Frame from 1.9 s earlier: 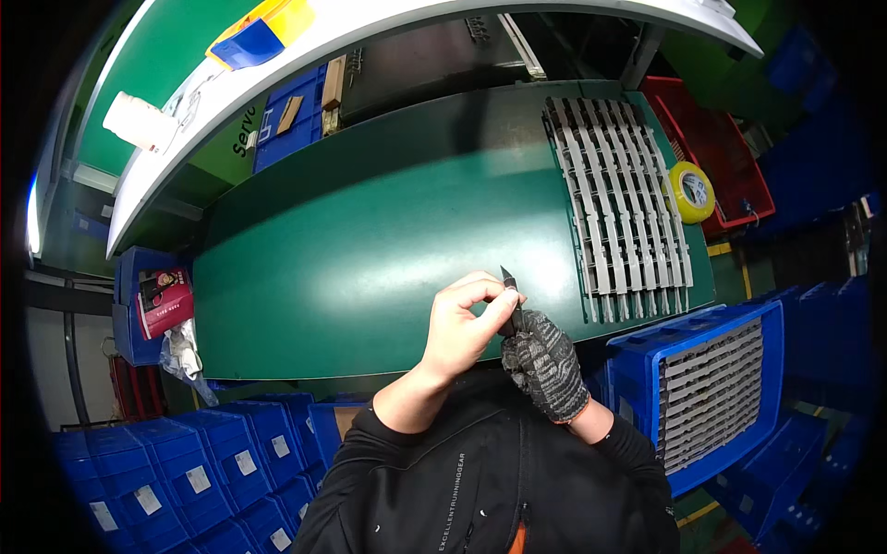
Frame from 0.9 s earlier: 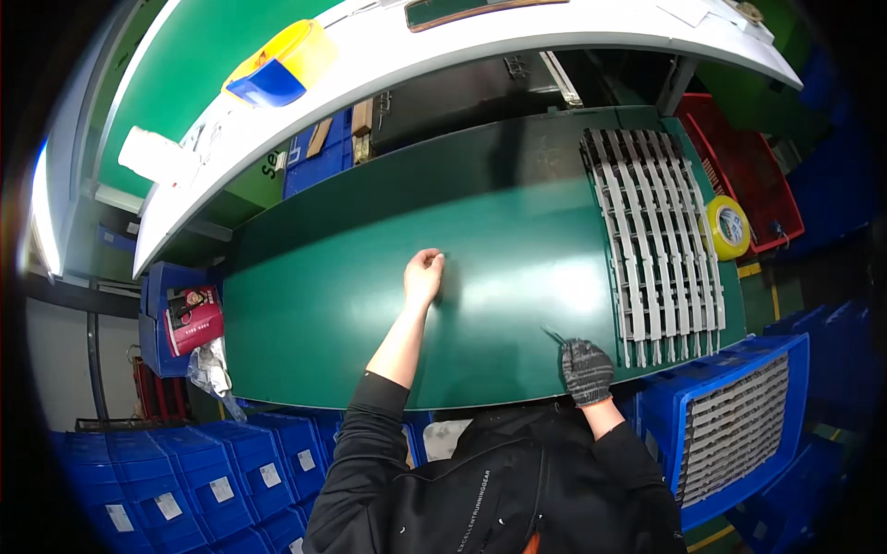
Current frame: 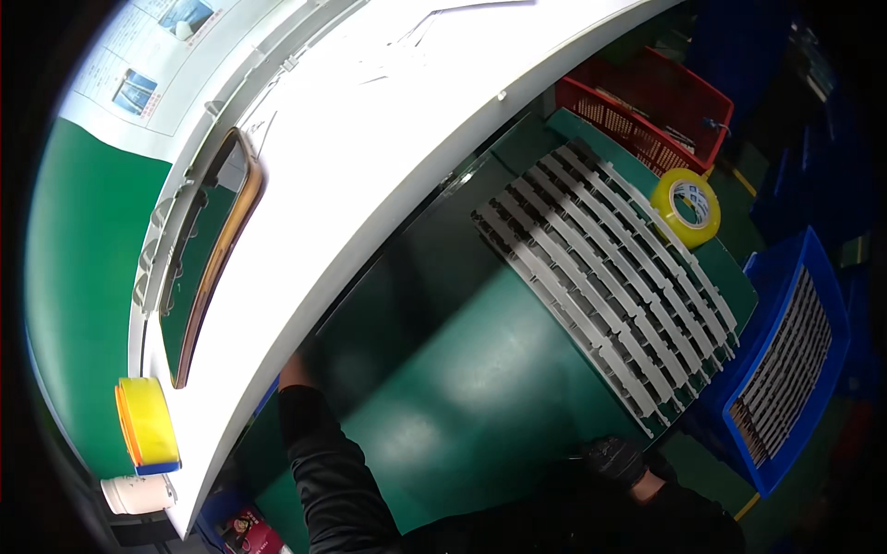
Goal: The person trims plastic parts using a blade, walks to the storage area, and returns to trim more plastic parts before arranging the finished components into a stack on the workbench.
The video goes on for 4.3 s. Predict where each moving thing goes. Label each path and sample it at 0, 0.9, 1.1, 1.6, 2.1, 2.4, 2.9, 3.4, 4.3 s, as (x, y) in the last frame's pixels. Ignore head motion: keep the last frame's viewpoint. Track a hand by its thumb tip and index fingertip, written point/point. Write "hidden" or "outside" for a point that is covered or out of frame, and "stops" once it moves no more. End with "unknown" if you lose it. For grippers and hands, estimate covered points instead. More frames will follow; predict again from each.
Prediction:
small trimming blade: (575, 457) (577, 452) (565, 443) (561, 424) (546, 472) (545, 484) (543, 480) (523, 512) (528, 535)
gray finned plastic strip: hidden (382, 292) (416, 396) (462, 450) (476, 502) (517, 538) (497, 547) (507, 550) (507, 547)
gray finned plastic strip: hidden (404, 292) (442, 400) (473, 478) stops
left hand: (289, 312)/(277, 293) (418, 354)/(412, 350) (469, 471)/(465, 461) (472, 448)/(433, 443) (472, 530)/(468, 516) outside/(513, 539) outside/(513, 544) outside/(516, 542) outside/(522, 536)
right hand: (590, 456)/(590, 450) (587, 453)/(592, 450) (581, 449)/(586, 444) (569, 439)/(562, 439) (535, 498)/(531, 490) (529, 508)/(531, 504) (547, 499)/(540, 488) (542, 521)/(536, 511) (544, 538)/(546, 529)

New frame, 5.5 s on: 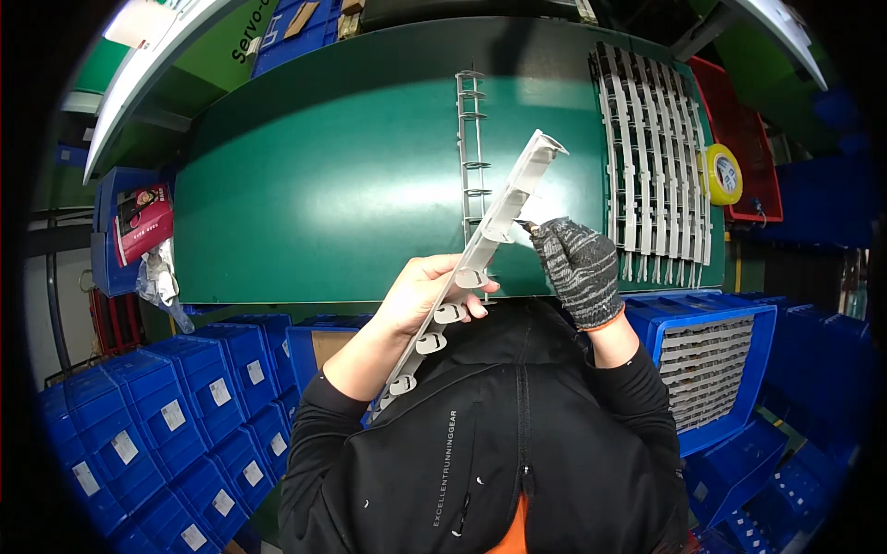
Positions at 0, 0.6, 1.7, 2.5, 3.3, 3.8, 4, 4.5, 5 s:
small trimming blade: (527, 226) hidden (547, 233) (552, 204) (543, 222) (550, 214) (536, 219) (498, 234) (537, 230)
gray finned plastic strip: (471, 263) (488, 271) (539, 245) (533, 245) (513, 233) (529, 217) (545, 218) (515, 191) (509, 187)
left hand: (472, 270)/(482, 270) (488, 283)/(504, 280) (473, 295)/(495, 269) (488, 293)/(499, 283) (491, 286)/(489, 273) (500, 275)/(500, 256) (491, 268)/(489, 222) (465, 237)/(475, 247) (466, 241)/(464, 246)
right hand: (542, 234)/(539, 234) (545, 229)/(518, 216) (555, 242)/(551, 232) (557, 231)/(549, 211) (555, 237)/(551, 236) (544, 232)/(541, 226) (583, 204)/(574, 203) (513, 252)/(510, 240) (546, 236)/(527, 265)

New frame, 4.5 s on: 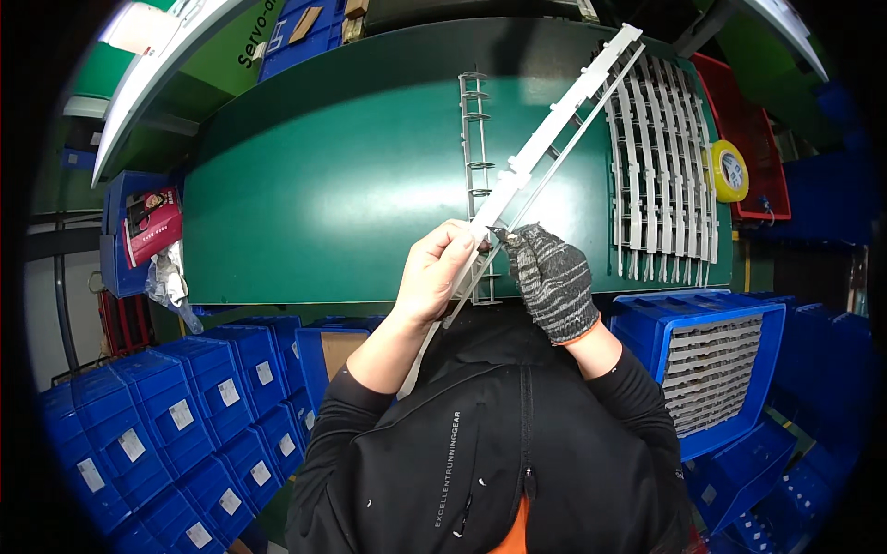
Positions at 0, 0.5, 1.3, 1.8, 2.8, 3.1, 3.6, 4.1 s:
small trimming blade: (500, 234) (538, 229) (500, 195) (469, 249) (515, 206) (475, 282) (571, 192) (471, 250)
gray finned plastic strip: (516, 191) (511, 187) (524, 171) (468, 155) (418, 163) (427, 161) stops
gray finned plastic strip: (477, 173) (477, 173) (477, 173) (477, 173) (506, 159) (412, 202) (264, 260) (417, 304)
left hand: (467, 238)/(478, 248) (469, 242)/(467, 247) (466, 261)/(474, 238) (413, 222)/(448, 227) (399, 222)/(419, 223) (344, 145)/(351, 133) (154, 154)/(178, 136) (455, 220)/(464, 228)
right hand: (515, 253)/(512, 240) (548, 235)/(529, 265) (511, 194)/(501, 193) (482, 254)/(492, 256) (527, 219)/(531, 207) (497, 284)/(495, 266) (559, 200)/(533, 215) (480, 265)/(488, 260)

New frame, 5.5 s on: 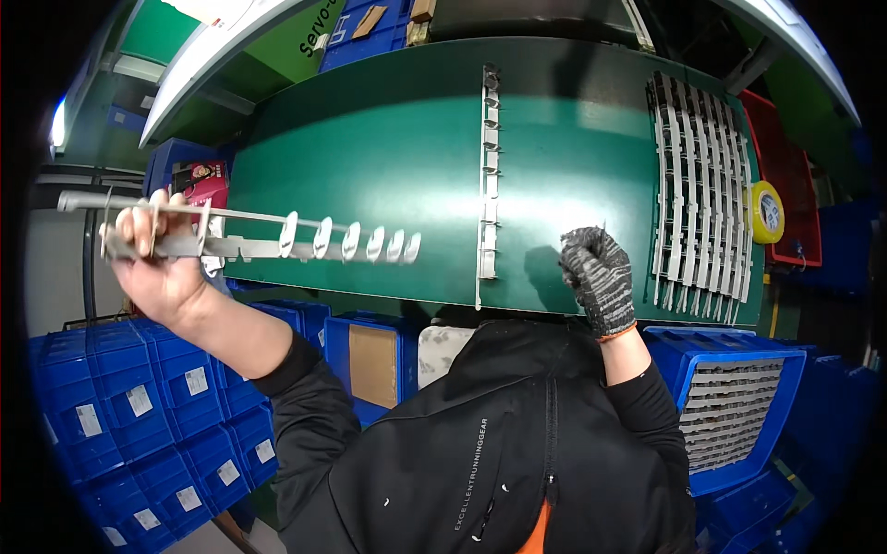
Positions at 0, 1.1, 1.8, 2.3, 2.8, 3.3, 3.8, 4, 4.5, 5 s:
small trimming blade: (603, 230) hidden (572, 229) (560, 227) (563, 229) (592, 223) (701, 189) (740, 195) (558, 260) (557, 246)
gray finned plastic strip: (256, 238) (513, 261) (503, 249) (505, 260) (516, 255) (522, 257) (599, 226) (603, 204) (594, 180) (598, 167)
left hand: (108, 224)/(129, 248) (522, 219)/(542, 263) (510, 215)/(529, 233) (524, 227)/(510, 249) (528, 232)/(516, 248) (527, 235)/(523, 247) (482, 265)/(486, 271) (485, 265)/(474, 283) (509, 235)/(505, 265) (532, 238)/(538, 256)
right hand: (570, 244)/(564, 246) (573, 213)/(575, 203) (578, 245)/(583, 247) (574, 247)/(567, 245) (575, 246)/(574, 243) (589, 243)/(576, 248) (707, 201)/(700, 190) (712, 194)/(709, 187) (571, 274)/(567, 272) (566, 262)/(571, 259)

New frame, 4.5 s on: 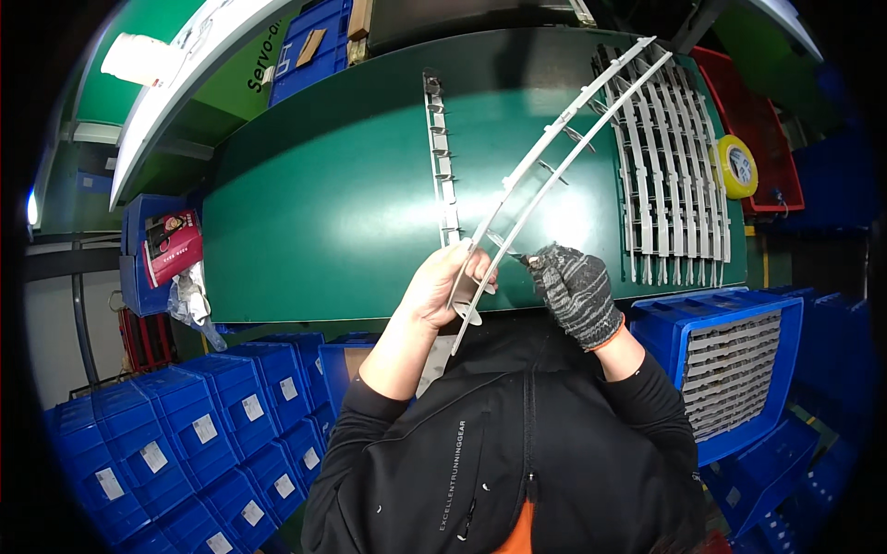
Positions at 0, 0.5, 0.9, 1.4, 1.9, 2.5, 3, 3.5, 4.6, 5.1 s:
small trimming blade: (520, 258) (517, 242) (537, 234) (553, 228) (565, 213) (556, 216) (564, 208) (553, 225) (539, 208) (544, 240)
gray finned plastic strip: (443, 175) (443, 175) (443, 175) (443, 175) (450, 179) (412, 178) (469, 191) (502, 200) (518, 169) (534, 147)
gray finned plastic strip: (543, 169) (543, 155) (557, 151) (543, 189) (552, 183) (534, 195) (542, 191) (531, 201) (530, 165) (553, 140)
left hand: (466, 241)/(467, 271) (489, 240)/(500, 256) (498, 240)/(494, 252) (504, 269)/(493, 239) (442, 216)/(453, 206) (428, 246)/(448, 226) (465, 231)/(472, 226) (499, 244)/(504, 236) (525, 248)/(523, 236) (535, 172)/(518, 161)
right hand: (535, 269)/(532, 267) (529, 258)/(534, 253) (518, 307)/(517, 295) (541, 243)/(553, 223) (555, 230)/(554, 228) (546, 236)/(543, 239) (554, 230)/(550, 222) (543, 252)/(539, 246) (534, 231)/(544, 208) (542, 234)/(562, 205)

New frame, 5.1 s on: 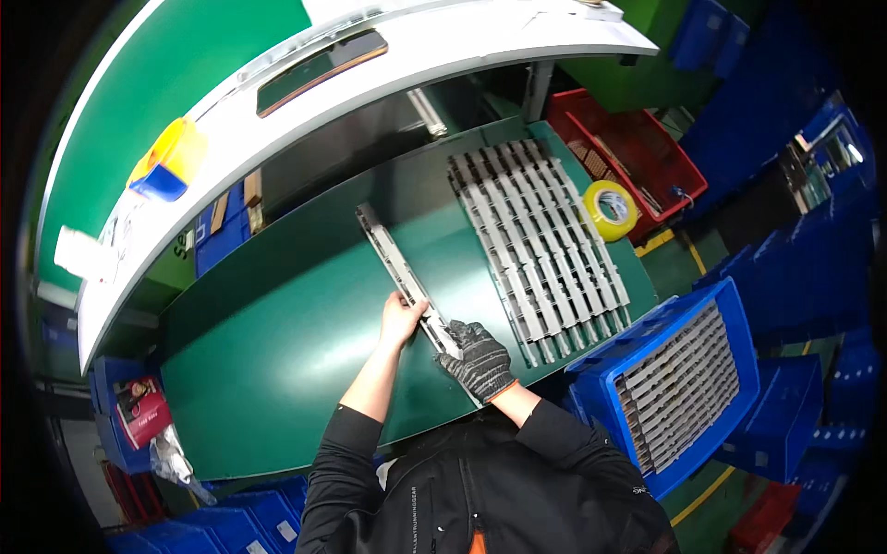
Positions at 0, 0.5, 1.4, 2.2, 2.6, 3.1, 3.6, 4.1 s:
small trimming blade: (448, 359) (461, 384) hidden (487, 385) (595, 442) hidden hidden hidden
gray finned plastic strip: (406, 291) (475, 267) (485, 264) (485, 264) (485, 264) hidden hidden hidden
gray finned plastic strip: (414, 285) (491, 264) (493, 262) (493, 262) (493, 262) hidden hidden hidden
left hand: (425, 301)/(410, 293) (467, 273)/(450, 262) (344, 396)/(322, 392) (348, 365)/(325, 356) (419, 331)/(399, 311) (620, 410)/(614, 405) (639, 516)/(638, 510) outside
right hand: (441, 357)/(452, 325) (465, 398)/(459, 382) (456, 389)/(447, 376) (485, 397)/(490, 384) (584, 466)/(591, 454) (577, 504)/(577, 497) outside outside

